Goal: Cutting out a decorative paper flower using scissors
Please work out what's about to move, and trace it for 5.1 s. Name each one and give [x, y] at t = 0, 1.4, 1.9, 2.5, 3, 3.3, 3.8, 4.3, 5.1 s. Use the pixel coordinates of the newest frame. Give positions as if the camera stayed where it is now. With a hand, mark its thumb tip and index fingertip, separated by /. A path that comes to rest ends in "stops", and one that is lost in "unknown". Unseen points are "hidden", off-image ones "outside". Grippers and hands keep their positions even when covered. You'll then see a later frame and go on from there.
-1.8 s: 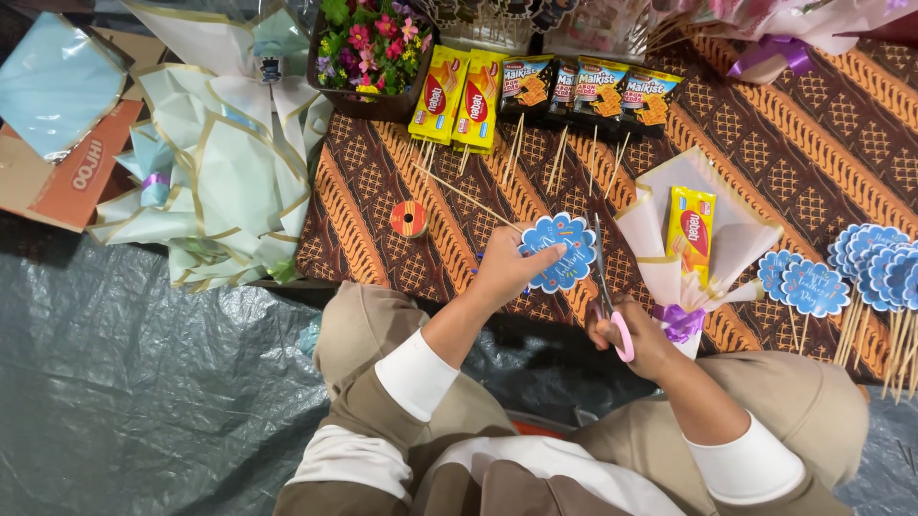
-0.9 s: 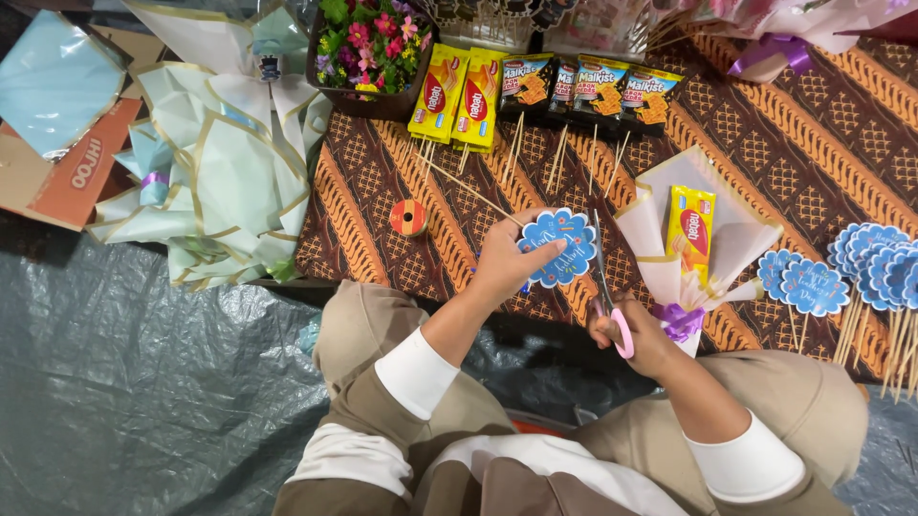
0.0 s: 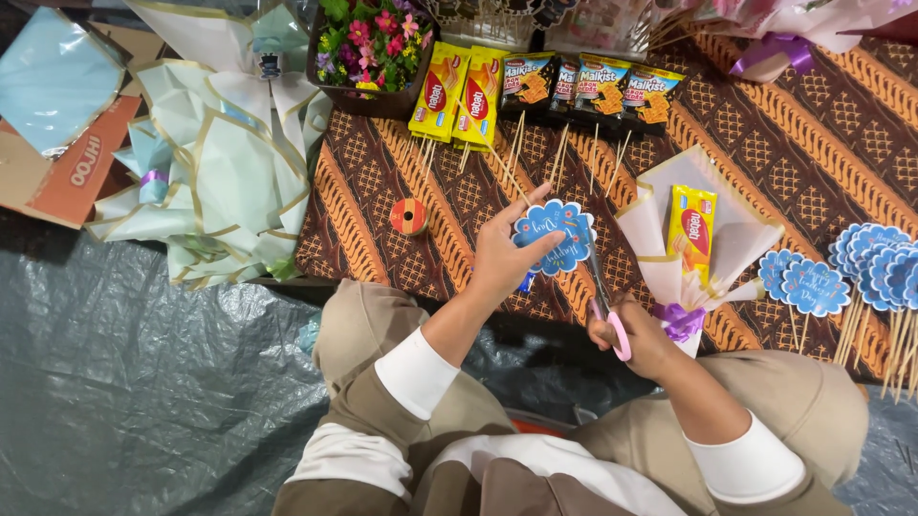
left hand: [563, 240]/[550, 192] [562, 232]/[536, 179] [558, 229]/[531, 177] [548, 223]/[537, 186] [535, 234]/[538, 181] [539, 234]/[533, 181] [547, 233]/[540, 184] stops
right hand: [588, 321]/[609, 351] [588, 328]/[610, 355] [581, 331]/[606, 356] [577, 331]/[607, 360] [578, 333]/[605, 361] [576, 334]/[605, 360] [579, 332]/[606, 360] [583, 338]/[607, 359] [577, 340]/[604, 362]

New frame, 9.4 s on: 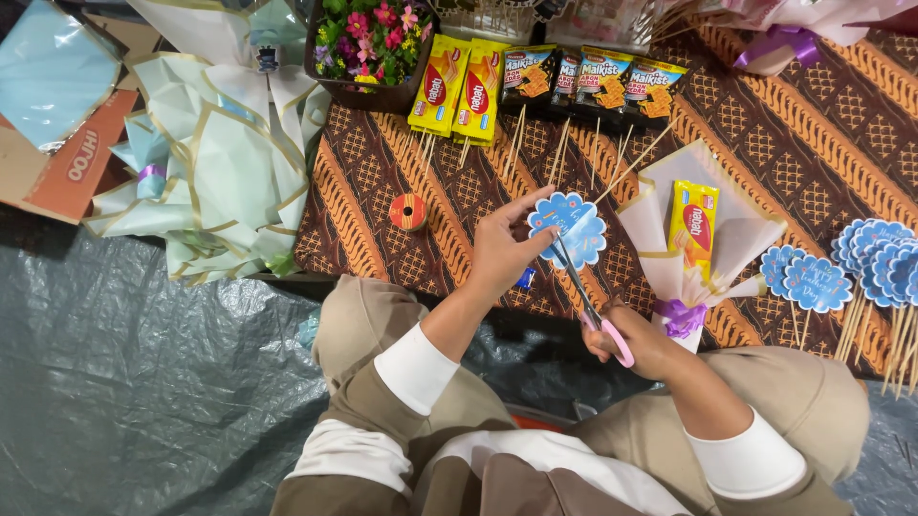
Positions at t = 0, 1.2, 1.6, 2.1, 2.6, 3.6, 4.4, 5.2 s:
pink-handled scissors: [588, 304] [587, 306] [587, 306] [586, 305] [591, 298] [602, 290] stops
left hand: [552, 231]/[551, 189] [553, 233]/[550, 189] [555, 234]/[550, 190] [554, 232]/[550, 187] [554, 230]/[547, 185] [569, 240]/[546, 191] stops
right hand: [585, 340]/[605, 363] [582, 341]/[605, 367] [584, 343]/[606, 364] [584, 340]/[607, 364] [586, 334]/[609, 362] [588, 319]/[603, 348] stops

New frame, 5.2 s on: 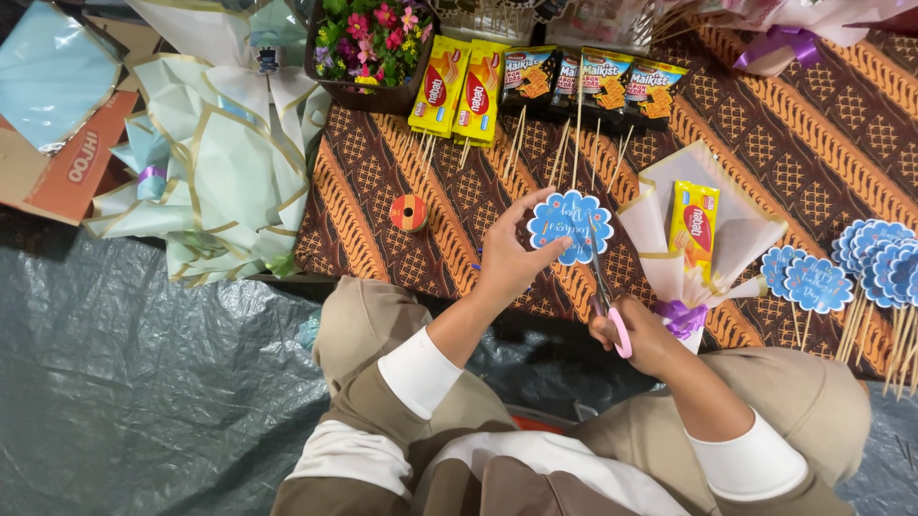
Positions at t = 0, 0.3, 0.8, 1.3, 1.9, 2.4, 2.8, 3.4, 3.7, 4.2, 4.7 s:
blue paper flower topper on a skewer: [571, 226] [570, 228] [571, 228] [571, 230] [571, 230] [571, 232] [571, 232] [571, 232] [571, 232] [551, 215] [593, 254]
pink-handled scissors: [602, 288] [603, 288] [605, 287] [607, 286] [607, 286] [608, 285] [606, 288] [606, 286] [607, 286] [629, 268] [717, 277]
left hand: [567, 245]/[552, 193] [569, 245]/[551, 195] [569, 244]/[549, 196] [571, 244]/[546, 201] [571, 246]/[544, 203] [575, 246]/[543, 208] [571, 246]/[546, 203] [571, 245]/[544, 203] [571, 245]/[543, 202] [556, 229]/[521, 195] [591, 268]/[566, 220]
right hand: [588, 320]/[607, 352] [588, 317]/[605, 351] [591, 317]/[606, 348] [594, 318]/[607, 348] [593, 316]/[608, 347] [597, 315]/[609, 346] [591, 321]/[609, 348] [593, 319]/[609, 349] [591, 318]/[609, 347] [601, 307]/[598, 327] [627, 278]/[629, 274]

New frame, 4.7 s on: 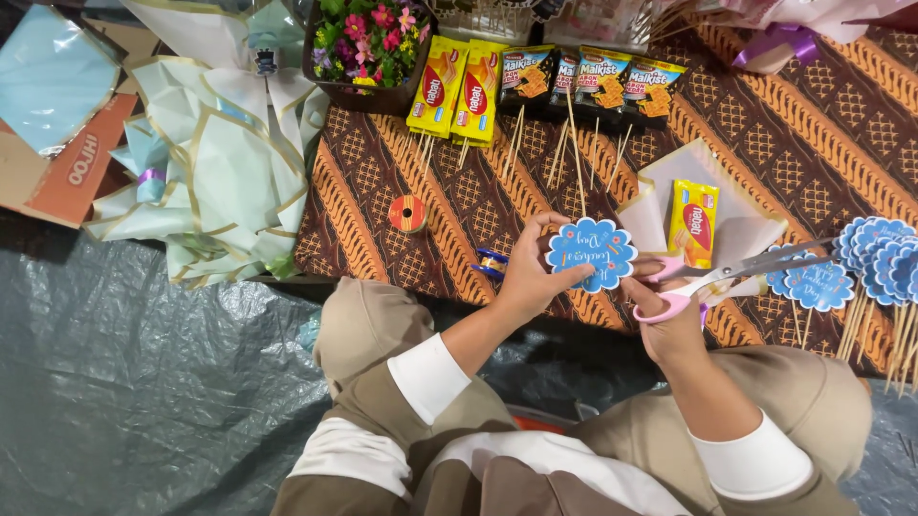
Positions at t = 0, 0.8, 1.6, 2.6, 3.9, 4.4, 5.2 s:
blue paper flower topper on a skewer: [591, 254] [597, 262] [599, 265] [594, 266] [564, 241] [560, 243] [566, 249]
pink-handled scissors: [716, 275] [708, 272] [704, 269] [698, 263] [672, 256] [635, 265] [603, 278]
left hand: [589, 268]/[564, 219] [597, 277]/[575, 225] [602, 284]/[581, 229] [600, 282]/[576, 226] [578, 252]/[552, 215] [569, 242]/[547, 212] [577, 249]/[552, 219]
right hand: [626, 278]/[628, 273] [622, 285]/[625, 277] [627, 296]/[625, 273] [621, 287]/[620, 288] [604, 291]/[618, 316] [607, 295]/[611, 326] [588, 316]/[586, 336]

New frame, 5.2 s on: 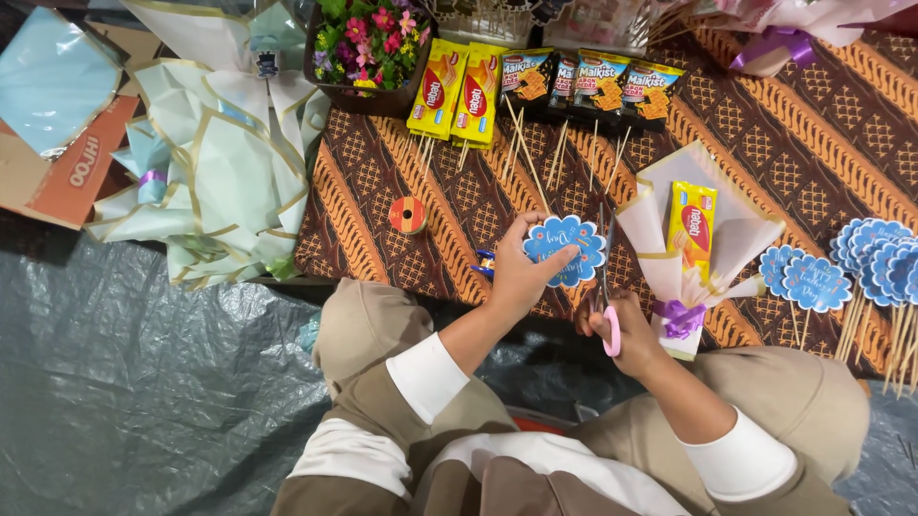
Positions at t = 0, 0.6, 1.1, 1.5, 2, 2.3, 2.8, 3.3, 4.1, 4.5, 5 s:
left hand: [576, 251]/[552, 222] [577, 255]/[554, 223] [581, 259]/[558, 229] [583, 261]/[558, 236] [585, 261]/[562, 236] [584, 262]/[563, 237] [587, 262]/[565, 238] [588, 262]/[564, 239] [585, 261]/[564, 238] [587, 260]/[564, 238] [582, 257]/[560, 230]

